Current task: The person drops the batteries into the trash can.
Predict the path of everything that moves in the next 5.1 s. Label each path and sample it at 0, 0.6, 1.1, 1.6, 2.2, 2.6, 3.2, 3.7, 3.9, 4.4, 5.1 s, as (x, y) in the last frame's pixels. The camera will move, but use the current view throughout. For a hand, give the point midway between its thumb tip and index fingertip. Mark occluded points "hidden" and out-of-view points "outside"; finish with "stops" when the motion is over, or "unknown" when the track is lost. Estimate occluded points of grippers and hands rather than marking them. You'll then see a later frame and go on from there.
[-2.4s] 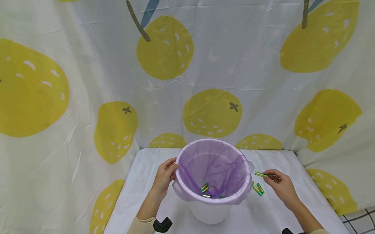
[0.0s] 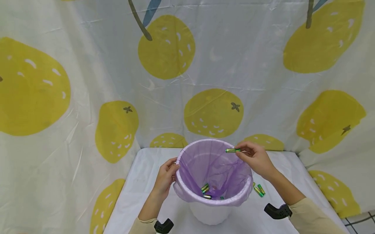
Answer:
green and gold battery: (233, 150) (211, 185) stops
right hand: (240, 152) (231, 153) (236, 153) (244, 153) (256, 155) (261, 158) (265, 167) (266, 176) (266, 180) (266, 188) (264, 194)

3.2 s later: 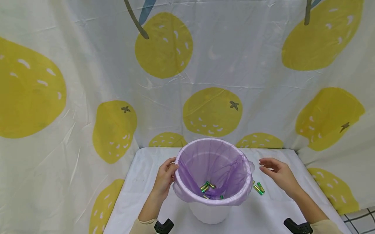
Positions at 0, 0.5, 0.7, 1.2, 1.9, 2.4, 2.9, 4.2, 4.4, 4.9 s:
green and gold battery: (258, 190) (258, 190) (258, 190) (258, 190) (258, 190) (258, 190) (259, 190) (266, 178) (266, 174) (264, 167)
right hand: (265, 165) (265, 174) (266, 179) (266, 186) (263, 192) (264, 193) (266, 192) (271, 179) (271, 176) (270, 168)

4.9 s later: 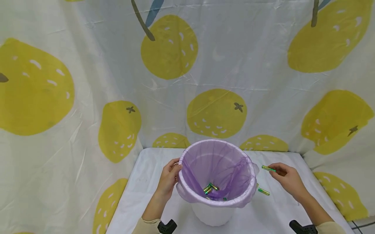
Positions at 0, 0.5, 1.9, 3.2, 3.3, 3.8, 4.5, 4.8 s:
green and gold battery: (269, 169) (266, 161) (235, 151) hidden hidden hidden hidden hidden
right hand: (274, 171) (272, 164) (240, 153) (244, 155) (245, 155) (255, 155) (265, 159) (270, 163)

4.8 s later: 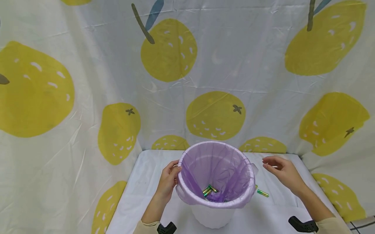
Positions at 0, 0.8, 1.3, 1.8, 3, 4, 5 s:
green and gold battery: (262, 193) (262, 193) (262, 193) (263, 193) (268, 183) (260, 167) (259, 155)
right hand: (268, 164) (268, 182) (269, 188) (269, 195) (272, 184) (265, 167) (265, 157)

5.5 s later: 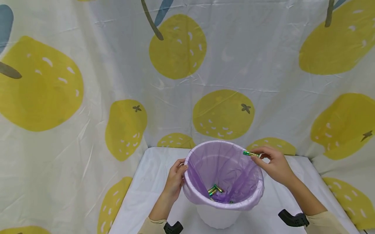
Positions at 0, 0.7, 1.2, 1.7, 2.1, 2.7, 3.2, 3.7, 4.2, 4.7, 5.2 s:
green and gold battery: (251, 154) (221, 180) hidden hidden hidden hidden hidden hidden hidden hidden hidden
right hand: (256, 157) (239, 151) (243, 154) (247, 155) (253, 155) (265, 157) (271, 161) (272, 166) (271, 171) (270, 178) (270, 183)

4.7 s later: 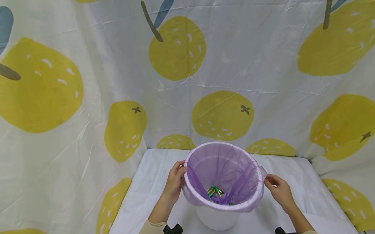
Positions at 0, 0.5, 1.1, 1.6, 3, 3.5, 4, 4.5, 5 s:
green and gold battery: hidden hidden hidden (266, 193) (270, 183) (273, 172) (272, 160) (258, 155) (243, 153)
right hand: (269, 179) (269, 184) (269, 195) (272, 196) (277, 185) (281, 175) (281, 164) (267, 158) (251, 156)

